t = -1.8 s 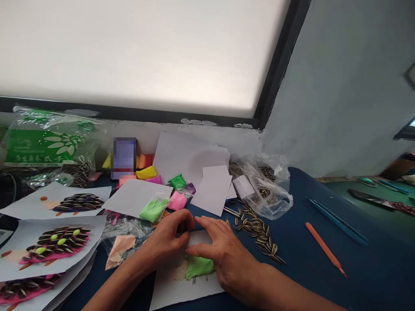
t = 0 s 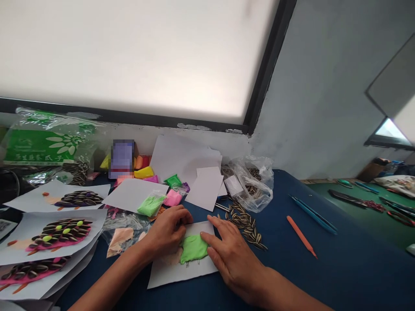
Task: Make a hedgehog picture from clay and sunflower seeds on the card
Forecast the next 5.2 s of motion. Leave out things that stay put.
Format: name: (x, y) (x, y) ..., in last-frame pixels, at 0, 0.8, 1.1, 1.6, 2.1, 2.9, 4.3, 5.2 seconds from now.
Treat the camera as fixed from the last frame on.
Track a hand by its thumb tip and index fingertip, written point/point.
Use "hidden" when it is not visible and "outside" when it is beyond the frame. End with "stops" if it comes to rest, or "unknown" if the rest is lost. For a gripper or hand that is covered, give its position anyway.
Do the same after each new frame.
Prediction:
white card with green clay hedgehog: (185, 253) (185, 253) (187, 260) (189, 268) (191, 273) stops
left hand: (180, 229)/(189, 227) (190, 226)/(188, 229) (196, 224)/(192, 228) (193, 232)/(189, 235) (194, 228)/(193, 230) (192, 230)/(200, 222) (191, 231)/(203, 221) (194, 231)/(204, 221)
right hand: (210, 247)/(200, 234) (205, 245)/(199, 226) (209, 236)/(200, 225) (211, 233)/(203, 235) (210, 234)/(201, 234) (211, 254)/(198, 252) (205, 270)/(188, 261) (215, 262)/(196, 255)

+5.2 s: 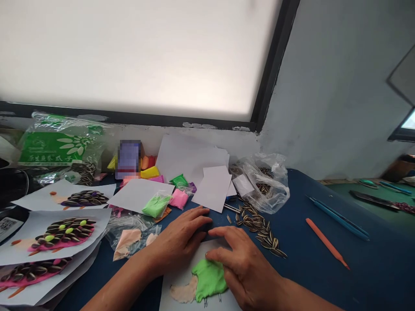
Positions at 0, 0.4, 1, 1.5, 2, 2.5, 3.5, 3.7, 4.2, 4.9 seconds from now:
white card with green clay hedgehog: (200, 279) (200, 279) (200, 279) (200, 279) (199, 279) (193, 269) stops
left hand: (202, 233)/(213, 223) (203, 234)/(213, 223) (203, 233)/(212, 223) (205, 229)/(211, 222) (205, 231)/(213, 219) (197, 224)/(204, 212) stops
right hand: (227, 270)/(205, 260) (225, 274)/(201, 263) (223, 275)/(197, 266) (233, 258)/(211, 253) (228, 258)/(210, 254) (230, 263)/(208, 251) (233, 262)/(208, 251) (233, 266)/(208, 257) (234, 262)/(208, 253) (233, 260)/(207, 251)

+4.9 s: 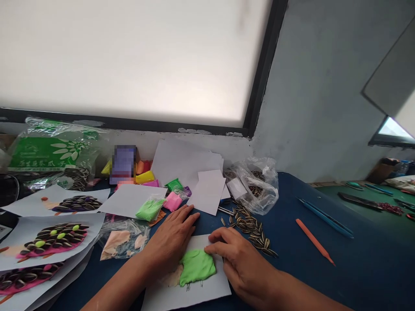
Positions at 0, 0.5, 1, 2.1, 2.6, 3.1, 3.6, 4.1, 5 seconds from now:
right hand: (226, 261)/(201, 253) (227, 260)/(204, 257) (228, 269)/(205, 257) (242, 281)/(212, 265) (248, 288)/(212, 270) (246, 282)/(215, 270) (238, 292)/(212, 272) (229, 292)/(211, 268) (218, 265)/(210, 266)

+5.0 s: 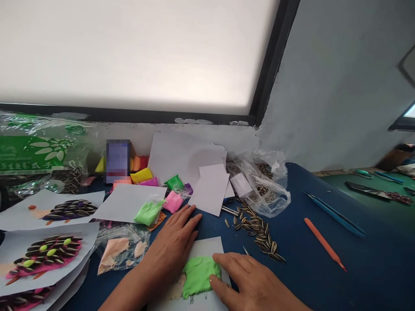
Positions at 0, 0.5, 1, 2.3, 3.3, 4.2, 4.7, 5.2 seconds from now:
left hand: (193, 229)/(201, 215) (193, 229)/(201, 215) (194, 229)/(200, 215) (194, 229)/(201, 216) (189, 232)/(191, 232) (185, 242)/(186, 245) stops
right hand: (222, 279)/(213, 277) (216, 286)/(206, 287) (199, 288)/(200, 272) (214, 266)/(210, 261) (206, 297)/(197, 292) outside/(178, 303) outside/(181, 305) outside/(191, 305)

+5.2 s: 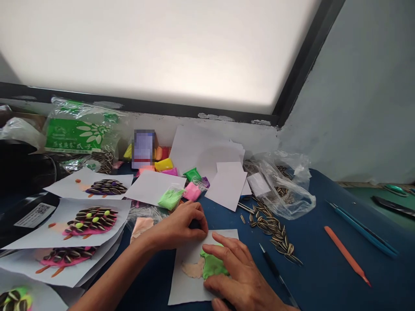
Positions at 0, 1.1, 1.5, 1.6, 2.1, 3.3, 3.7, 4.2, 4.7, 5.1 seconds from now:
right hand: (210, 295)/(209, 288) (213, 281)/(208, 275) (216, 282)/(209, 279) (213, 290)/(209, 281) (211, 294)/(206, 277) (220, 268)/(210, 255) (216, 273)/(209, 251) (210, 284)/(203, 252) (218, 267)/(214, 242) (216, 273)/(211, 243)

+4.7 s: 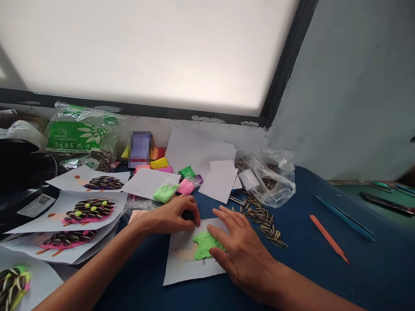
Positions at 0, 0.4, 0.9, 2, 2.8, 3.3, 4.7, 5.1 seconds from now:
left hand: (194, 225)/(199, 227) (191, 224)/(199, 222) (191, 225)/(199, 223) (189, 224)/(198, 222) (200, 218)/(201, 222) (202, 216)/(204, 220) (199, 213)/(208, 198) (199, 212)/(208, 197)
right hand: (208, 248)/(205, 230) (207, 254)/(203, 231) (205, 260)/(200, 235) (209, 256)/(206, 229) (228, 227)/(217, 226) (235, 218)/(230, 227) (224, 233)/(204, 229) (223, 230)/(204, 229)

